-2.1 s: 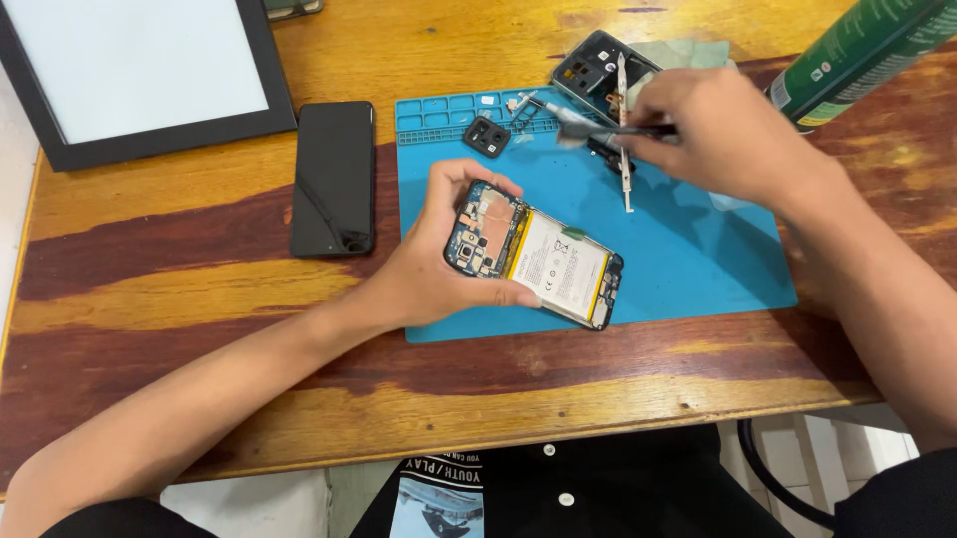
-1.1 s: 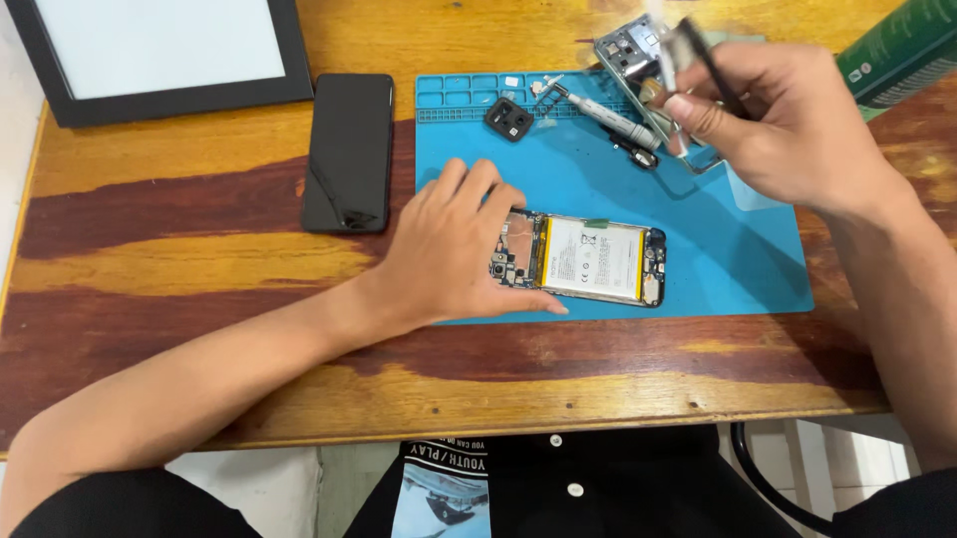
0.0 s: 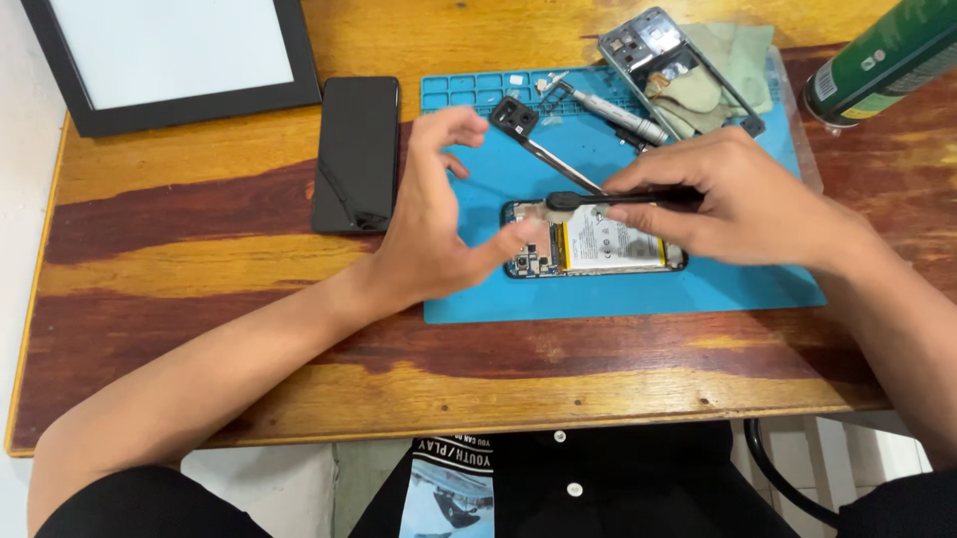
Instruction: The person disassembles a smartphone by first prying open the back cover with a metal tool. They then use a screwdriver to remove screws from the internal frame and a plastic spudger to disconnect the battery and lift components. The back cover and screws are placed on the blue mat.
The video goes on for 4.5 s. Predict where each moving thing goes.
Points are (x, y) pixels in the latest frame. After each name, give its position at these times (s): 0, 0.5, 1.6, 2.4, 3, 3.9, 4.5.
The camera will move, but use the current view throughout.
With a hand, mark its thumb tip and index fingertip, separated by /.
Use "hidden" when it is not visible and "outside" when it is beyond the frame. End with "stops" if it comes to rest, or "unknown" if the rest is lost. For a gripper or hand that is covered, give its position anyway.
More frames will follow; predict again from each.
black long-handled brush: (658, 196) (660, 242) (628, 321) (568, 339) (569, 307) (564, 323) (543, 336)
slim metal pry tool: (565, 169) (440, 162) (479, 195) (484, 201) stops
left hand: (526, 226)/(471, 133) (451, 133)/(486, 162) (508, 203)/(503, 184) (529, 229)/(499, 180) (525, 225)/(503, 178) (525, 222)/(501, 180) (514, 208)/(503, 181)
right hand: (625, 221)/(604, 197) (624, 251)/(610, 208) (606, 283)/(605, 287) (592, 347)/(568, 315) (601, 323)/(585, 306) (588, 349)/(588, 339) (548, 331)/(549, 312)

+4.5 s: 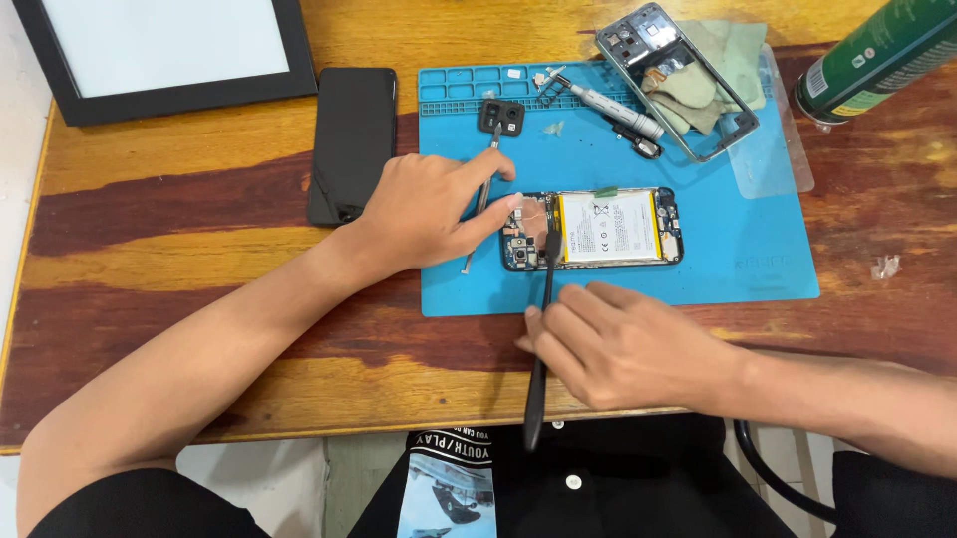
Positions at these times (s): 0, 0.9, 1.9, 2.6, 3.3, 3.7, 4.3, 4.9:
black long-handled brush: (543, 332) (545, 317) (561, 325) (564, 341) (554, 354) (556, 328) (753, 188) (778, 147)
left hand: (514, 203)/(503, 176) (517, 209)/(500, 177) (513, 200)/(503, 175) (514, 200)/(504, 177) (514, 201)/(504, 178) (514, 201)/(504, 178) (526, 287)/(517, 184) (512, 283)/(493, 206)
right hand: (548, 327)/(549, 307) (571, 318)/(548, 288) (561, 323)/(567, 313) (566, 345)/(572, 334) (553, 343)/(565, 346) (560, 343)/(568, 339) (732, 186)/(743, 179) (785, 139)/(762, 142)

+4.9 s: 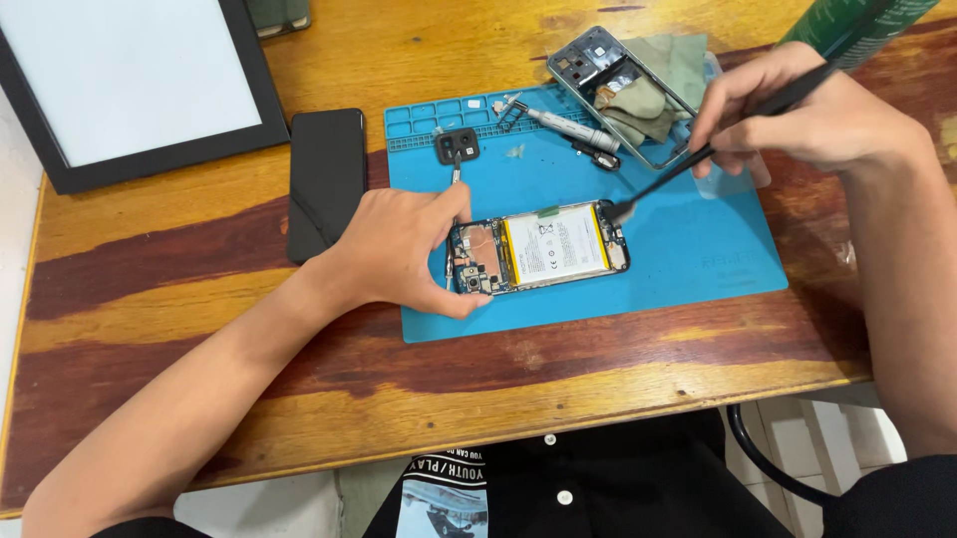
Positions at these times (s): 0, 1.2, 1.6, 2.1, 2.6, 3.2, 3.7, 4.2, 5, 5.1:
black long-handled brush: (718, 143) (691, 93) (673, 141) (669, 154) (632, 226) (749, 89) (746, 92) (756, 72) (760, 98) (763, 96)
slim metal pry tool: (453, 221) (438, 218) (433, 222) (421, 220) (511, 228) (666, 135) (670, 146) (683, 136) (668, 142) (669, 140)
left hand: (482, 300)/(455, 228) (445, 215)/(429, 211) (444, 201)/(425, 191) (434, 197)/(423, 189) (492, 248)/(476, 221) (518, 281)/(496, 190) (517, 291)/(510, 221) stops
right hand: (723, 135)/(702, 140) (650, 102)/(654, 128) (626, 149)/(635, 162) (628, 158)/(651, 168) (571, 237)/(558, 183) (688, 86)/(704, 90) (684, 116)/(693, 129) (697, 94)/(705, 112) (693, 104)/(691, 112) (691, 98)/(686, 107)

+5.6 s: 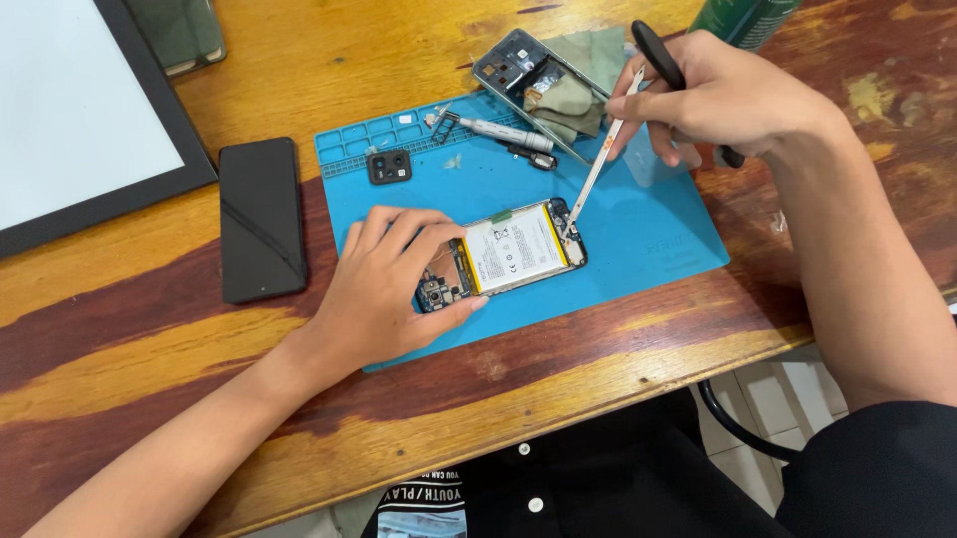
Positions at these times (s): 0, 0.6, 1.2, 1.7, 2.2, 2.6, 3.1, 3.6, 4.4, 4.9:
black long-handled brush: (685, 93) (679, 90) (710, 77) (702, 85) (692, 126) (684, 132) (685, 127) (686, 124) (725, 65) (646, 135)
slim metal pry tool: (606, 148) (602, 146) (611, 161) (634, 181) (637, 179) (636, 184) (632, 189) (638, 180) (598, 173) (598, 173)
left hand: (477, 306)/(462, 236) (477, 303)/(460, 235) (477, 304)/(460, 236) (479, 305)/(461, 236) (478, 304)/(461, 237) (477, 305)/(461, 238) (477, 304)/(460, 237) (476, 305)/(459, 238) (515, 339)/(498, 249) (561, 338)/(554, 242)
right hand: (616, 107)/(623, 115) (612, 104)/(616, 116) (635, 121)/(647, 127) (661, 153)/(680, 149) (662, 171)/(661, 162) (669, 177)/(670, 174) (655, 191)/(651, 186) (659, 178)/(643, 173) (685, 64)/(679, 78) (619, 152)/(612, 158)

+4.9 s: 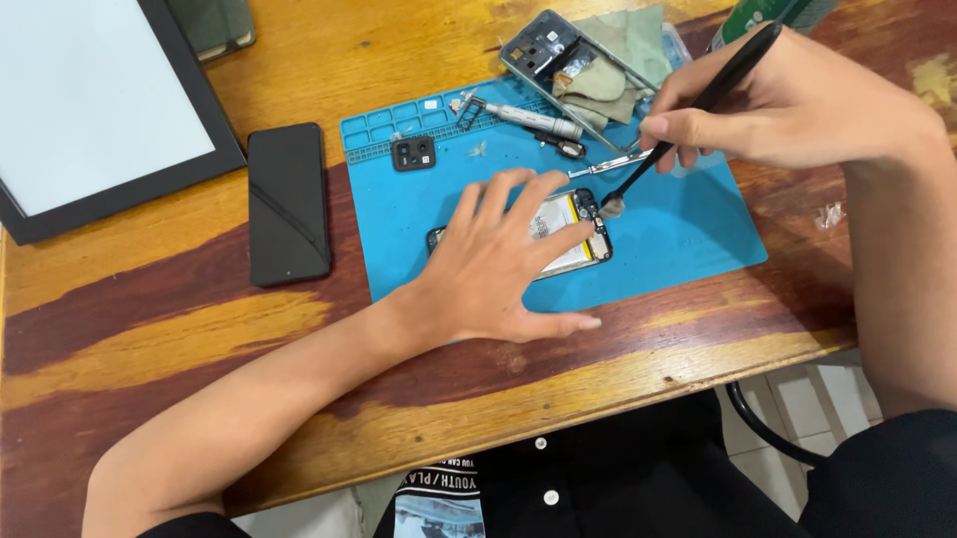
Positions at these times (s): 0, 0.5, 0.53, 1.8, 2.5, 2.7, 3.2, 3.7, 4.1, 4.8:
black long-handled brush: (691, 115) (699, 136) (699, 137) (713, 240) (632, 313) (702, 288) (618, 289) (654, 237) (662, 310) (634, 314)
left hand: (590, 326)/(586, 227) (594, 305)/(578, 233) (594, 305)/(578, 233) (592, 296)/(559, 240) (577, 278)/(564, 237) (582, 282)/(562, 239) (576, 280)/(561, 241) (580, 277)/(556, 247) (578, 284)/(559, 245) (578, 281)/(562, 241)
right hand: (661, 133)/(652, 140) (680, 159)/(660, 144) (678, 171)/(656, 158) (655, 253)/(677, 230) (622, 315)/(627, 289) (651, 286)/(663, 258) (606, 288)/(623, 276) (623, 236)/(645, 217) (630, 306)/(644, 278) (622, 317)/(621, 296)

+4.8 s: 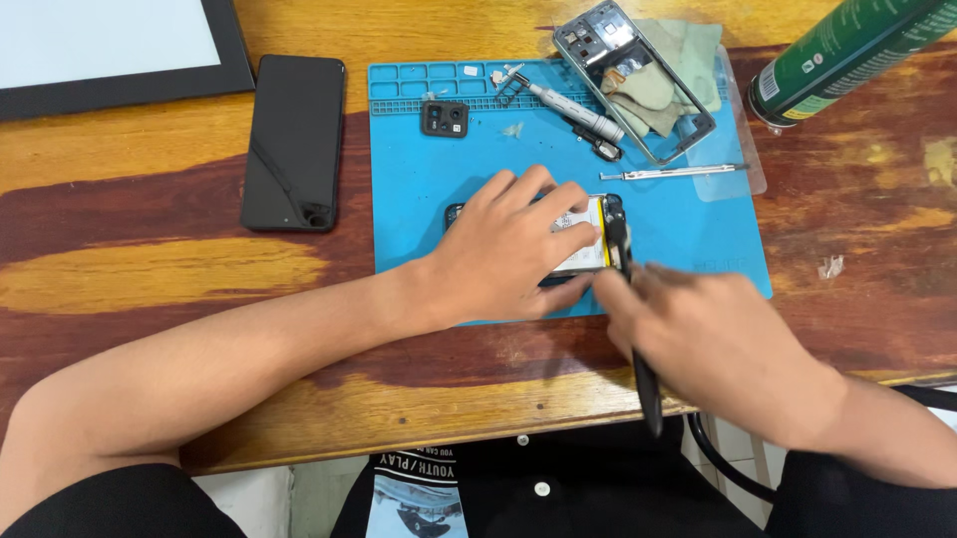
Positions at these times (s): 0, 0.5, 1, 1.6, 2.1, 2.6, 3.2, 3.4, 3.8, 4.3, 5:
opened smartphone with exposed battery: (538, 236) (543, 236) (545, 231) (553, 237) (554, 241) (556, 238) (557, 235) (558, 237) (561, 239) (563, 241) (567, 247)
black long-handled brush: (636, 321) (763, 169) (722, 131) (771, 132) (808, 150) (784, 154) (796, 157) (801, 165) (802, 161) (834, 182) (824, 203)
left hand: (585, 281)/(578, 239) (590, 278)/(590, 224) (588, 274)/(583, 191) (597, 289)/(587, 198) (577, 289)/(597, 209) (582, 285)/(588, 219) (594, 288)/(624, 235) (593, 292)/(628, 235) (589, 295)/(633, 245) (589, 304)/(630, 247) (588, 323)/(617, 252)
right hand: (623, 322)/(628, 302) (697, 166)/(716, 191) (704, 86)/(686, 138) (770, 76)/(742, 141) (800, 101)/(782, 164) (761, 116)/(756, 173) (780, 110)/(757, 166) (772, 120)/(762, 181) (796, 100)/(769, 170) (868, 100)/(826, 183) (919, 126)/(843, 205)

